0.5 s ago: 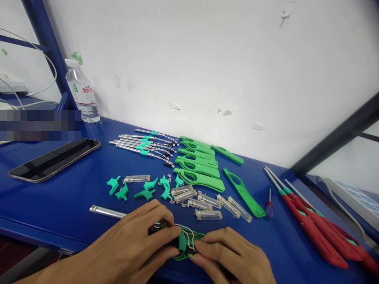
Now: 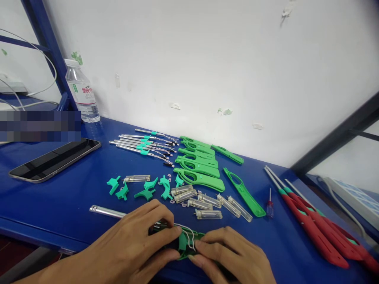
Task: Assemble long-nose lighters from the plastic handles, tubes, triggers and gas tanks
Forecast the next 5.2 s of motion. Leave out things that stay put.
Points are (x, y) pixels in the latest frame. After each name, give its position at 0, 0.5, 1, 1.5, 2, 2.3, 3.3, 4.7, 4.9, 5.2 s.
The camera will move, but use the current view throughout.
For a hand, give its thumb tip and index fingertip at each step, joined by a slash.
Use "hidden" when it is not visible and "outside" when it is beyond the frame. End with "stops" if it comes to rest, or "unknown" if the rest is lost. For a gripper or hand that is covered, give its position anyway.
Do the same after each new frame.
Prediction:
green lighter handle shell: (193, 245) (200, 248) (200, 246) (201, 242) stops
metal lighter tube with wires: (120, 215) (120, 215) (114, 213) (152, 224) stops
clear gas tank: (208, 215) (208, 215) (213, 225) (219, 221) (226, 222) (228, 224) (230, 223) hidden hidden hidden
small metal valve lever: hidden hidden hidden hidden hidden hidden hidden (202, 251) (203, 254) (211, 253)
left hand: (174, 242)/(183, 241) (179, 246)/(185, 243) (165, 224)/(182, 226) (156, 199)/(172, 208) (162, 198)/(170, 207) (160, 199)/(168, 209) (169, 200)/(172, 206) (221, 250)/(181, 258) (220, 255)/(175, 258) (192, 219)/(189, 223)

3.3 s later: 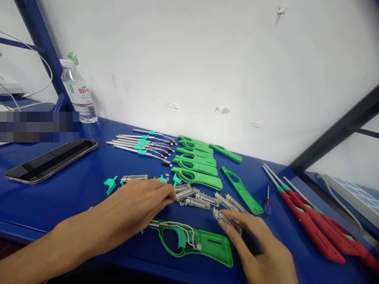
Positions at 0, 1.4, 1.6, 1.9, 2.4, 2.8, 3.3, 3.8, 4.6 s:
green lighter handle shell: (197, 241) (197, 241) (197, 241) (197, 241) (189, 241) stops
metal lighter tube with wires: (151, 223) (151, 223) (151, 223) (151, 223) (110, 214) (115, 214) (117, 213) stops
clear gas tank: (227, 221) hidden hidden hidden (219, 248) (210, 246) (203, 232) (204, 230) (206, 231)
small metal valve lever: hidden (198, 249) (199, 252) (207, 251) (215, 251) (207, 250) (202, 236) (204, 234) (206, 235)
left hand: (167, 199)/(170, 206) (217, 248)/(177, 256) (215, 253)/(171, 257) (189, 218)/(186, 221) (162, 218)/(176, 233) (156, 222)/(175, 236) (155, 220)/(176, 234) (153, 221)/(175, 231) (165, 221)/(172, 234)

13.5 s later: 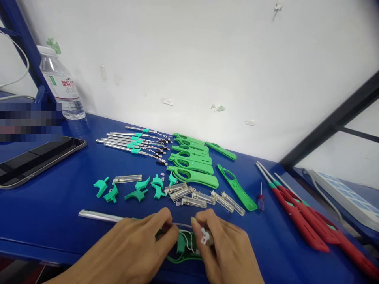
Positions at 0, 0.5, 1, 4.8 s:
clear gas tank: (207, 237) (207, 242) (208, 246) (213, 238)
left hand: (144, 248)/(172, 243) (141, 248)/(174, 243) (140, 245)/(174, 240) (185, 227)/(194, 232)
right hand: (194, 225)/(194, 234) (196, 228)/(192, 236) (194, 233)/(191, 241) (194, 228)/(192, 233)

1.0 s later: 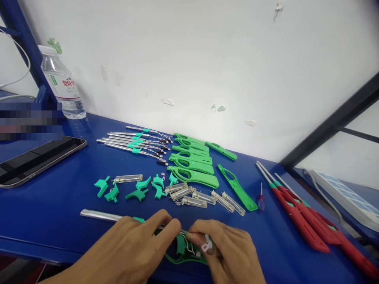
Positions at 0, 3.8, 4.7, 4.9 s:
green lighter handle shell: (188, 250) (191, 250) (199, 247) (199, 247)
clear gas tank: (208, 245) (213, 238) (210, 223) (213, 225)
small metal valve lever: (205, 247) (211, 240) (196, 218) (198, 218)
left hand: (141, 245)/(174, 240) (186, 227)/(194, 232) (185, 210)/(198, 218) (187, 212)/(198, 224)
right hand: (194, 233)/(192, 241) (194, 228)/(192, 233) (200, 223)/(195, 216) (200, 223)/(198, 220)

